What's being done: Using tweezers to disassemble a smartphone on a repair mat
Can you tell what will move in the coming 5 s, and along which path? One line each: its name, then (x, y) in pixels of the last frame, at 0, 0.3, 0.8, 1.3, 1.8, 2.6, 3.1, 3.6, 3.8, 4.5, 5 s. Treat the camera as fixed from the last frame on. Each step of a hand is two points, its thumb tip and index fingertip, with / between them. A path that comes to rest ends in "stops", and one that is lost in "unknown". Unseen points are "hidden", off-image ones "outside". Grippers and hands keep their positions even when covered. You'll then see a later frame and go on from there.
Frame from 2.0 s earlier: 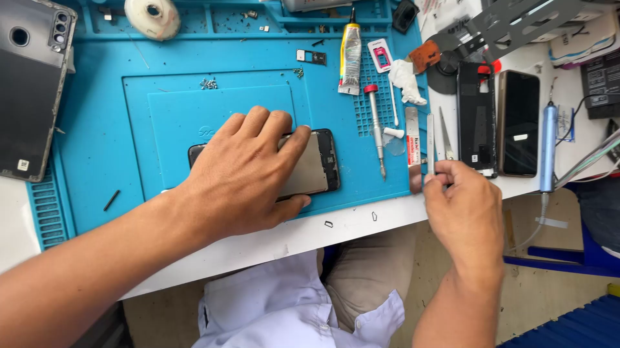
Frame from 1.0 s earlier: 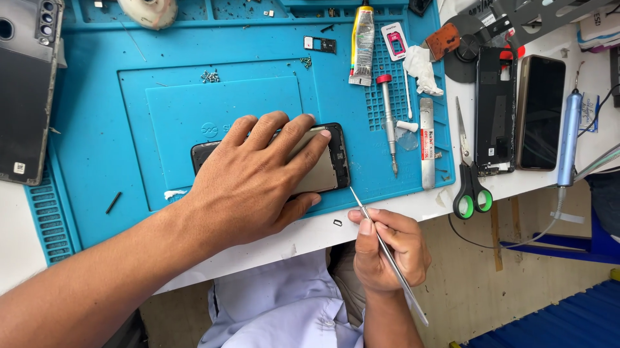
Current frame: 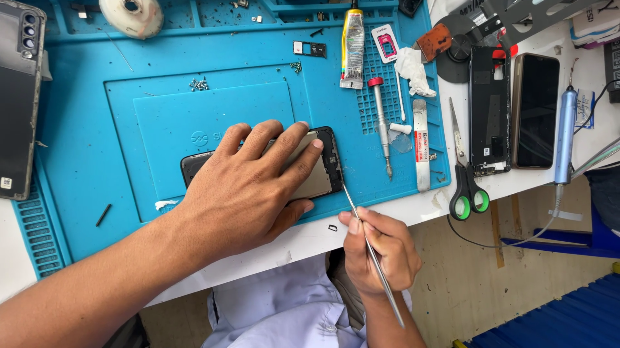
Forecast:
metal tweezers: (373, 255) (378, 254) (385, 253) (385, 259) (385, 259) (379, 261) (379, 259) (385, 258) (380, 258) stops
right hand: (357, 220)/(364, 236) (359, 217)/(364, 217) (360, 207)/(356, 200) (358, 215)/(358, 210) (356, 211)/(359, 214) (353, 210)/(355, 214) (355, 211)/(357, 214) (359, 210)/(362, 217) (354, 211)/(357, 214) stops

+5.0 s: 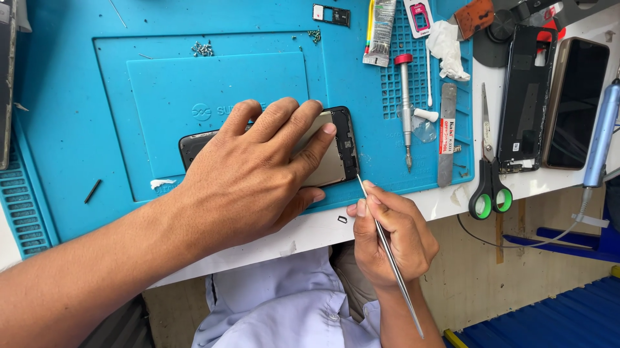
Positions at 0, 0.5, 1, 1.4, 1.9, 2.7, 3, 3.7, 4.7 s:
metal tweezers: (390, 256) (394, 257) (395, 256) (392, 257) (395, 257) (399, 255) (394, 250) (396, 247) (395, 244)
right hand: (366, 202)/(368, 206) (368, 205)/(370, 206) (369, 204)/(372, 205) (366, 205)/(368, 208) (368, 204)/(372, 206) (368, 202)/(374, 202) (368, 198)/(372, 199) (368, 193)/(371, 193) (368, 190)/(369, 189)

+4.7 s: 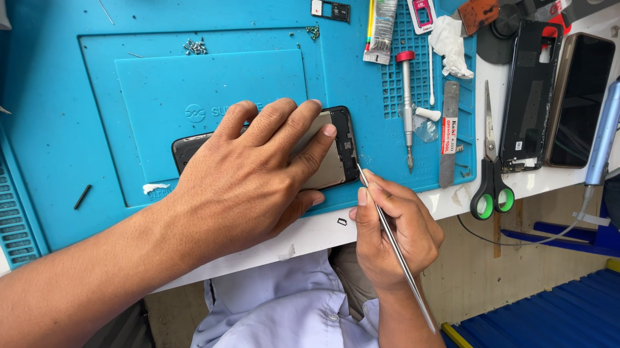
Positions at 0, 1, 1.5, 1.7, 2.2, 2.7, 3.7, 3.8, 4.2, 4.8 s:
metal tweezers: (396, 247) (404, 254) (396, 240) (422, 249) (417, 242) (412, 242) (409, 238) (406, 236) (425, 243) (412, 237)
right hand: (369, 192)/(370, 191) (371, 200)/(374, 199) (364, 182)/(369, 179) (379, 187)/(386, 187) (374, 187)/(378, 188) (370, 183)/(374, 186) (367, 181)/(372, 182) (364, 178)/(369, 179) (380, 189)/(386, 189) (367, 180)/(372, 180)

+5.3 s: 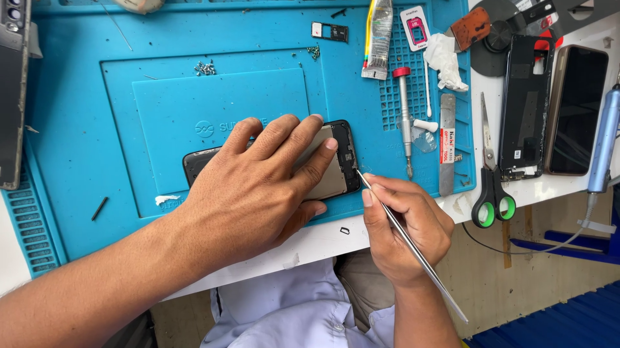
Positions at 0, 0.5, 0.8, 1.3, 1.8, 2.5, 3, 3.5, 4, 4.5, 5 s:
metal tweezers: (412, 246) (405, 241) (413, 245) (405, 242) (407, 245) (402, 242) (406, 244) (399, 242) (407, 245) stops

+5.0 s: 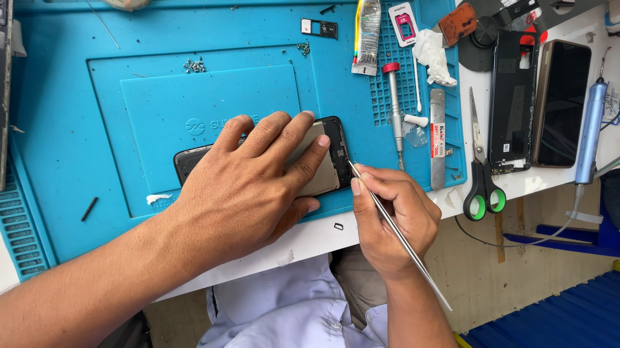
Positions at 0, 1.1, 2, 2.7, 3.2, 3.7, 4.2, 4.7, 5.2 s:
metal tweezers: (400, 235) (407, 237) (423, 244) (420, 248) (427, 244) (431, 239) (402, 231) (398, 225) (409, 243)
opened smartphone with beige panel: (263, 167) (266, 167) (270, 172) (280, 172) (285, 174) (276, 175) (264, 170) stops
left hand: (318, 200)/(321, 137) (319, 199)/(323, 138) (344, 164)/(331, 164) (346, 147)/(346, 144) (360, 131)/(355, 128) (341, 183)/(360, 160) (344, 200)/(315, 123) (337, 199)/(314, 124) (345, 199)/(317, 116)
right hand: (358, 181)/(363, 182) (364, 183)/(367, 183) (381, 194)/(386, 186) (379, 198)/(385, 190) (388, 192)/(393, 186) (386, 194)/(395, 184) (356, 180)/(369, 185) (348, 168)/(357, 177) (360, 193)/(378, 193)

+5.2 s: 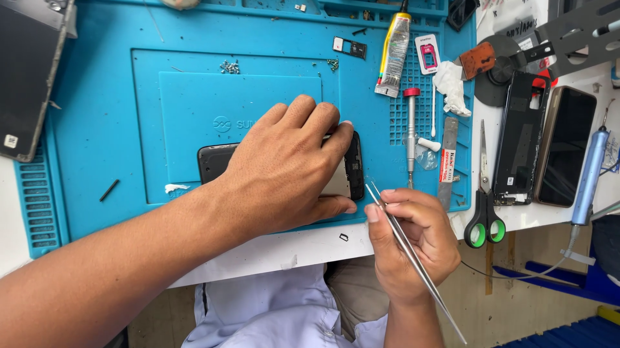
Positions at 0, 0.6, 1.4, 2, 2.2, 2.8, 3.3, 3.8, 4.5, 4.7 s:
metal tweezers: (417, 262) (407, 266) (389, 260) (384, 247) (385, 264) (395, 256) (392, 246) stops
left hand: (356, 212)/(340, 130) (355, 210)/(343, 126) (355, 211)/(335, 133) (349, 201)/(336, 133) (352, 209)/(335, 134) stops
right hand: (373, 208)/(391, 210) (377, 214)/(385, 228) (371, 200)/(375, 215) (365, 189)/(369, 203) (366, 206)/(370, 218) (367, 200)/(375, 213) (364, 191)/(372, 204) (364, 190)/(372, 204) (366, 194)/(372, 203) (367, 195)/(374, 204)

